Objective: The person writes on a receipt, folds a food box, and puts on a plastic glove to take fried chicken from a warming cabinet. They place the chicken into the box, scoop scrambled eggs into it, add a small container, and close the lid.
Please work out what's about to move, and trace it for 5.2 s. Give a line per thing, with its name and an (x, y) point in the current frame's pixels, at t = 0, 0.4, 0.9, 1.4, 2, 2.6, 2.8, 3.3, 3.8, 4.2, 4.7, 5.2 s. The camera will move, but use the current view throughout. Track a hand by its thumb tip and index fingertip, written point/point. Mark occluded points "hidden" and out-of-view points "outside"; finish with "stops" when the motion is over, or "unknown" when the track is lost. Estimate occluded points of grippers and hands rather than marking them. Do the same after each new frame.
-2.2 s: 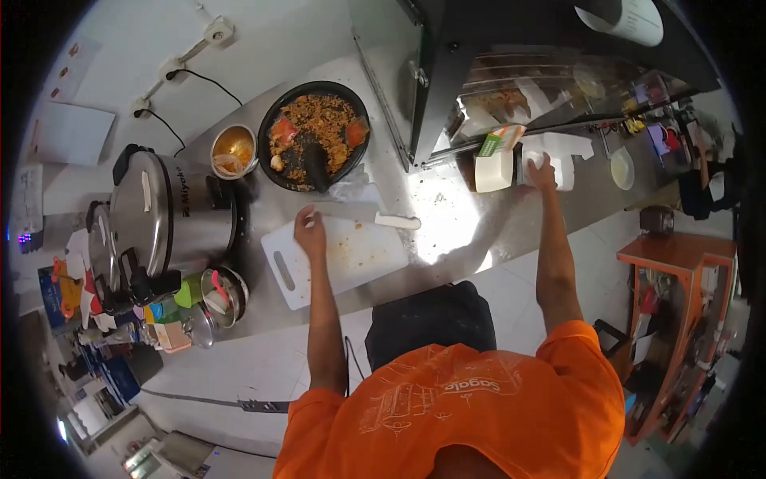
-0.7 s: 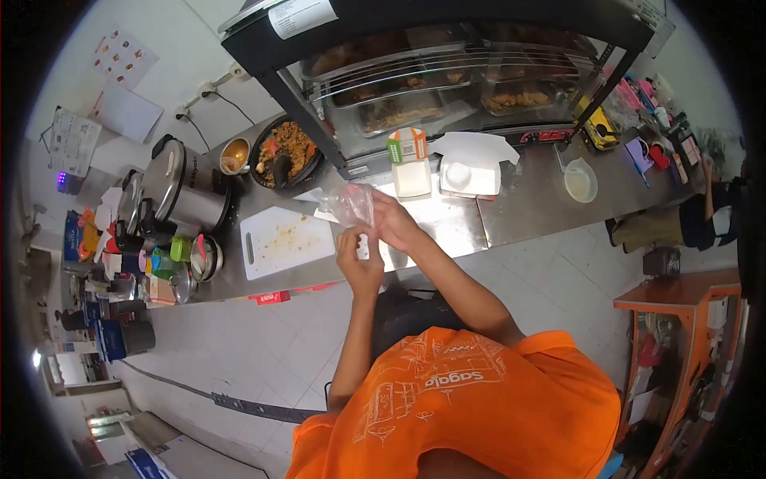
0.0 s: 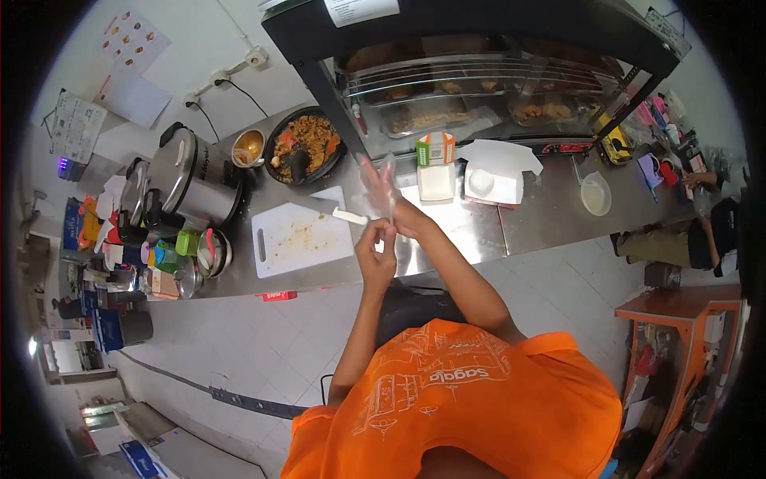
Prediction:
piece of fried chicken: hidden hidden hidden hidden hidden hidden hidden hidden (473, 121) (513, 176) (513, 180) (506, 184)
sliding glass cabinet door: (425, 102) (425, 102) (458, 92) (544, 92) (557, 91) stops
left hand: (393, 223)/(392, 224) (361, 203)/(362, 203) (333, 217)/(336, 213) (326, 219)/(329, 216) (340, 255)/(339, 251) (353, 257)/(352, 253) (353, 254)/(353, 251) (338, 262)/(339, 259) (333, 252)/(334, 248) (347, 248)/(347, 245) (347, 275)/(347, 271) (354, 303)/(353, 300)
right hand: (390, 162)/(366, 158) (356, 139)/(357, 131) (404, 116)/(413, 113) (446, 89)/(460, 82) (454, 86)/(460, 81) (436, 77)/(442, 67) (435, 79)/(439, 67) (444, 86)/(448, 74) (460, 124)/(468, 107) (501, 175)/(506, 167) (502, 180)/(502, 176) (507, 169)/(503, 177)

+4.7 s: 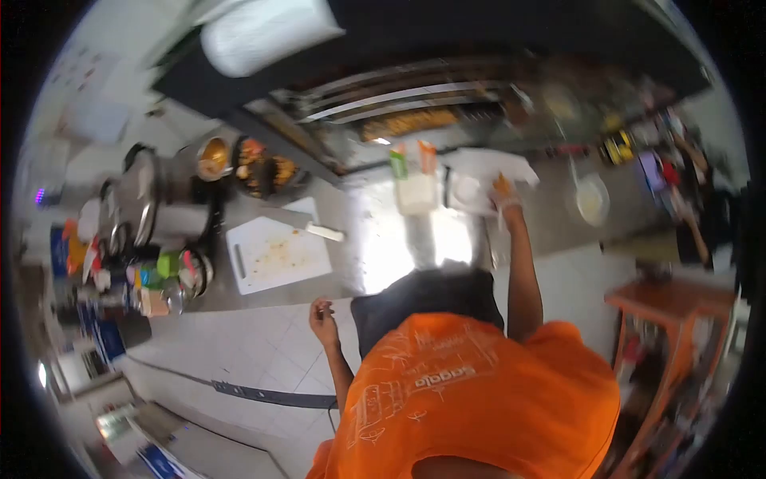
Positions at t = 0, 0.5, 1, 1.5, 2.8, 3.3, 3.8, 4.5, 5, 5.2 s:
piece of fried chicken: (503, 186) (495, 194) (490, 196) (485, 202) stops
black stone pestle: (266, 175) (266, 175) (266, 175) (260, 162) (264, 160) (384, 236) (496, 191) (489, 197) (288, 233) (260, 163)
left hand: (325, 300)/(325, 295) (336, 319)/(335, 315) (338, 338)/(339, 334) (309, 342)/(311, 338) (303, 345)/(304, 340) (321, 336)/(322, 331) (353, 326)/(355, 320) (359, 341)/(362, 331) (334, 337)/(335, 327) (311, 337)/(311, 330)
right hand: (491, 185)/(490, 180) (497, 178)/(492, 185) (475, 190)/(477, 190) (253, 184)/(262, 166) (261, 182)/(261, 160) (374, 242)/(385, 216) (491, 197)/(494, 178) (490, 202)/(494, 182) (289, 241)/(293, 210) (259, 190)/(257, 167)

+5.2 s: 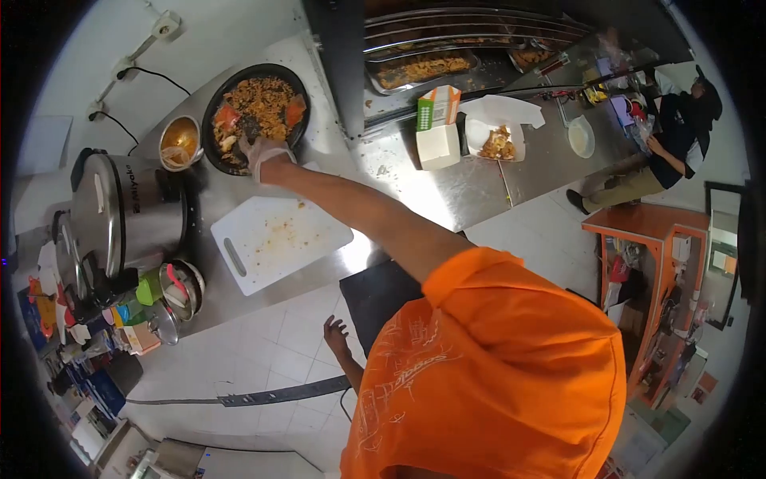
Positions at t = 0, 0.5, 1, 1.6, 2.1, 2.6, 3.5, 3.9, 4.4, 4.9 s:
black stone pestle: (250, 129) (261, 148) stops
left hand: (337, 321)/(333, 312) (331, 306)/(323, 297) (332, 189)/(289, 178) (351, 187)/(323, 169) (346, 185)/(342, 188) (396, 182)/(392, 179) (438, 207)/(433, 202) (454, 211)/(448, 204) (454, 193)/(454, 192) (483, 200)/(485, 189)
right hand: (255, 162)/(247, 135) (307, 199)/(301, 173) (306, 199)/(304, 192) (355, 178)/(352, 169) (332, 158)/(318, 149) (399, 129)/(376, 134) (454, 149)/(423, 134) (444, 163)/(437, 152) (473, 167)/(451, 167) (476, 199)/(456, 192)

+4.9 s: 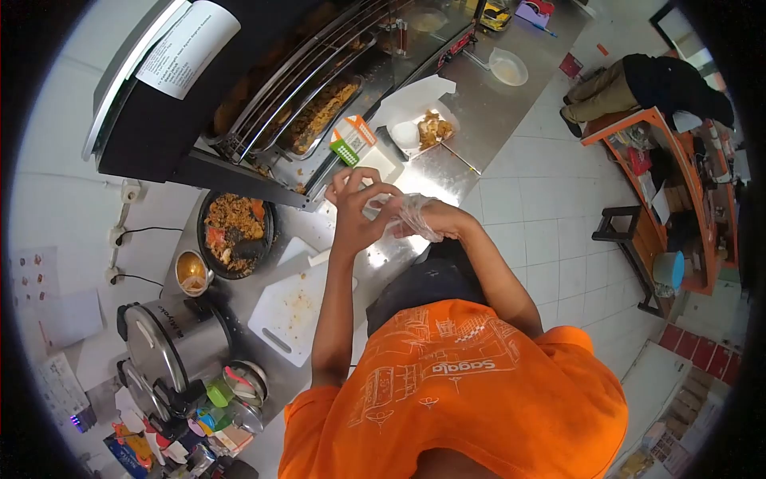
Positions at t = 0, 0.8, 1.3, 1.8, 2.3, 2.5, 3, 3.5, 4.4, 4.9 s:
metal tray of crispy fried bits: (321, 117) (321, 117) (321, 117) (321, 117) (321, 117) (321, 117) (326, 112) (342, 129) stops
left hand: (398, 199)/(393, 189) (395, 188)/(388, 183) (408, 193)/(404, 189) (418, 193)/(413, 191) (417, 194)/(416, 192) (416, 204)/(411, 202) (338, 188)/(337, 182) (338, 191)/(333, 196) (348, 184)/(344, 185) (343, 174)/(340, 175)
right hand: (390, 202)/(382, 204) (418, 209)/(422, 209) (395, 157)/(389, 137) (442, 118)/(393, 108) (431, 116)/(408, 105) (418, 120)/(382, 126) (318, 136)/(312, 136) (330, 155)/(320, 144) (339, 144)/(314, 126) (325, 113)/(318, 102)

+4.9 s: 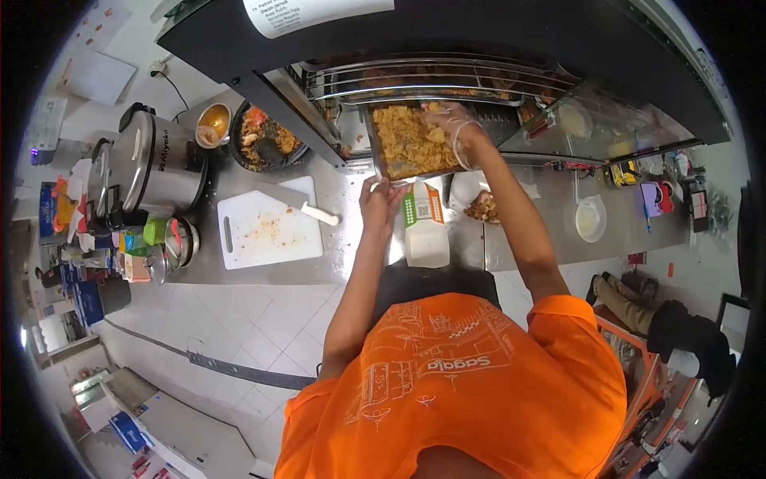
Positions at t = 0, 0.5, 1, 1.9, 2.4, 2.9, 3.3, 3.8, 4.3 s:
handful of crispy fried bits: (436, 119) (441, 191) (426, 239) stops
left hand: (388, 177)/(384, 175) (368, 184)/(373, 180) (401, 244)/(412, 248) (406, 239)/(406, 237) (390, 239)/(392, 236) (391, 242)/(394, 235) (396, 245)/(399, 238) (385, 241)/(388, 235) (400, 234)/(402, 231)
right hand: (421, 119)/(427, 103) (423, 181)/(415, 167) (418, 241)/(419, 233) (440, 209)/(437, 203) (412, 127)/(411, 120) (432, 223)/(430, 217) (477, 151)/(471, 139) (430, 129)/(434, 113) (455, 224)/(457, 218)

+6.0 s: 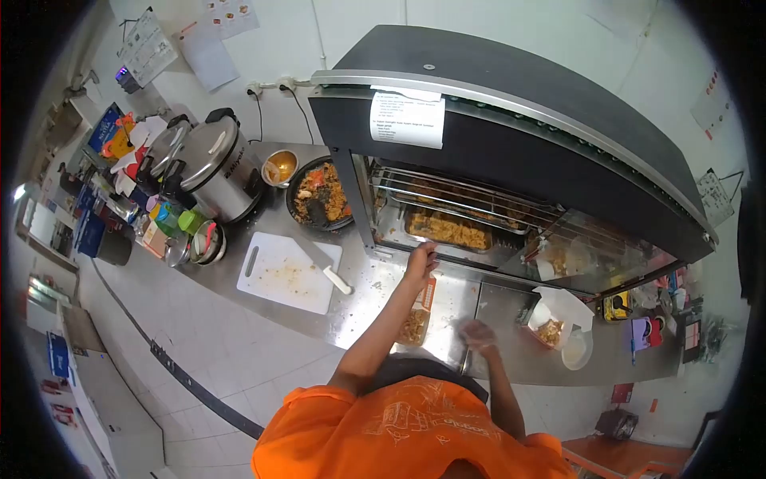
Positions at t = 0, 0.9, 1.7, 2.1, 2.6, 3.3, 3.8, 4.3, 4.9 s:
small paper box with green and orange lid: (416, 319) (489, 323) (500, 325) stops
left hand: (429, 241)/(431, 241) (370, 298)/(378, 295) (345, 286)/(351, 288) (403, 318)/(403, 280) (412, 291)/(397, 261) (413, 283)/(398, 266) (377, 271)/(357, 261) (301, 215)/(284, 211) (308, 176)/(308, 179)
right hand: (461, 330)/(463, 328) (503, 333)/(514, 333) (423, 320)/(430, 321) (415, 273)/(420, 269) (405, 274)/(409, 272) (406, 283)/(405, 273) (374, 282)/(369, 259) (429, 341)/(428, 333) (461, 318)/(463, 312)

